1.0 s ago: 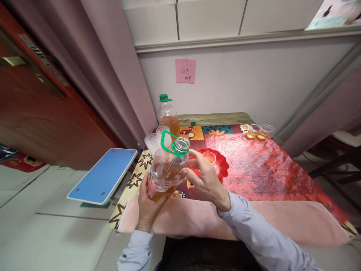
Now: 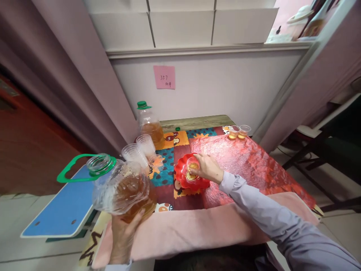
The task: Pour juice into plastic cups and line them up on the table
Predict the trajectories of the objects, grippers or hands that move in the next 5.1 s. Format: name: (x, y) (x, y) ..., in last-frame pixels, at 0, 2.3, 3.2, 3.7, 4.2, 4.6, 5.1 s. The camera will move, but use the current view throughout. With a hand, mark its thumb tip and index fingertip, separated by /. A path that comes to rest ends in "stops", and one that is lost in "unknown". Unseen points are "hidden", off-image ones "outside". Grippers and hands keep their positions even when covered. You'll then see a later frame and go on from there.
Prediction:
open juice bottle with green handle: (124, 190) (125, 192) (128, 192) (125, 191) (121, 192) (119, 195) (125, 193)
clear plastic cup: (193, 166) (225, 133) stops
clear plastic cup: hidden hidden (159, 164) (193, 168) stops
right hand: (191, 171)/(193, 156) (200, 140)/(198, 136) (160, 165)/(162, 164) (198, 169)/(198, 168) (227, 136)/(228, 135) (226, 133)/(228, 134) (220, 138)/(222, 137)

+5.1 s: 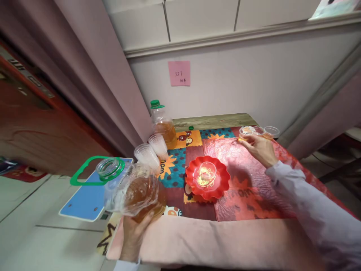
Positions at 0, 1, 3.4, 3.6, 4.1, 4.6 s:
open juice bottle with green handle: (135, 192) (136, 190) (148, 198) (145, 200) (153, 193) (155, 191)
clear plastic cup: (207, 173) (201, 170) (200, 165) stops
left hand: (154, 208)/(143, 197) (155, 207)/(144, 194) (117, 211)/(123, 196) (110, 214)/(119, 201) (119, 204)/(129, 192) (123, 200)/(130, 187)
right hand: (238, 141)/(241, 139) (204, 171)/(204, 162) (175, 187)/(176, 170) (175, 181)/(172, 170) (186, 170)/(179, 167) (187, 169)/(181, 167)

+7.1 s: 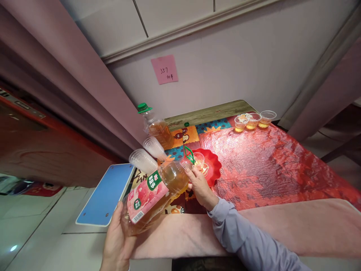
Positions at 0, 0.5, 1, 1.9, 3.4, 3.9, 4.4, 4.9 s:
open juice bottle with green handle: (156, 194) (157, 195) (157, 195) (156, 195) (157, 195) (159, 189) (157, 187) (149, 188)
right hand: (184, 168)/(181, 169) (184, 168)/(180, 168) (184, 168)/(180, 168) (184, 168)/(181, 168) (184, 168)/(181, 168) (184, 169)/(181, 164) (164, 182)/(175, 172) (154, 183)/(161, 164)

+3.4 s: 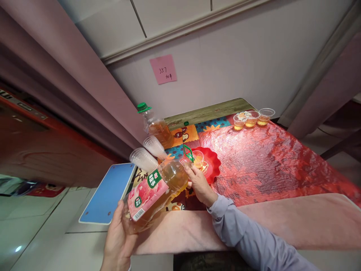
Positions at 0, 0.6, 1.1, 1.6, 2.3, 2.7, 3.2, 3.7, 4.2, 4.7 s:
open juice bottle with green handle: (157, 193) (159, 186) (157, 184) (149, 185) (142, 186) stops
clear plastic cup: (197, 160) (197, 160) hidden hidden (195, 162) (193, 162) (220, 129) (227, 125) (227, 125) (226, 127)
right hand: (184, 165)/(180, 166) (182, 166)/(180, 162) (163, 179)/(174, 169) (153, 179)/(161, 162) (192, 166)/(197, 152) (191, 168)/(194, 154) (215, 130)/(222, 123) (223, 125)/(229, 121) (223, 124)/(230, 119) (217, 123)/(222, 111)

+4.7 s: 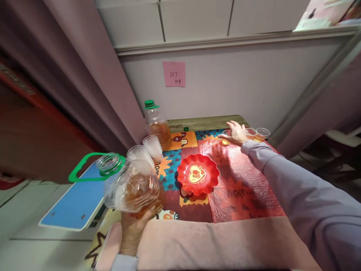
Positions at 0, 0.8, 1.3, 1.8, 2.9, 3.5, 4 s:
clear plastic cup: hidden hidden hidden hidden (151, 148) (152, 148) (184, 145)
stack of clear plastic cups: (140, 158) (140, 153) (146, 154) (158, 160) stops
right hand: (218, 133)/(224, 123) (143, 163)/(139, 159) (149, 160)/(150, 157) (164, 164)/(164, 154) (157, 152)/(161, 155) (159, 156)/(158, 153) (185, 153)/(188, 153)

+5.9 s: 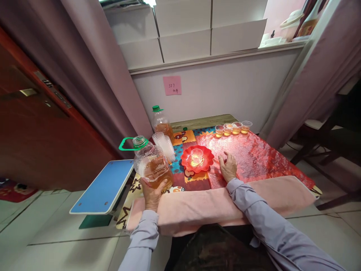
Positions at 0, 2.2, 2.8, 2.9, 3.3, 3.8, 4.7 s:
right hand: (221, 156)/(223, 152) (283, 167)/(283, 168) (289, 168)/(301, 165) (289, 168)/(301, 165) (287, 170)/(299, 171) (287, 171)/(294, 169) (197, 169)/(207, 147)

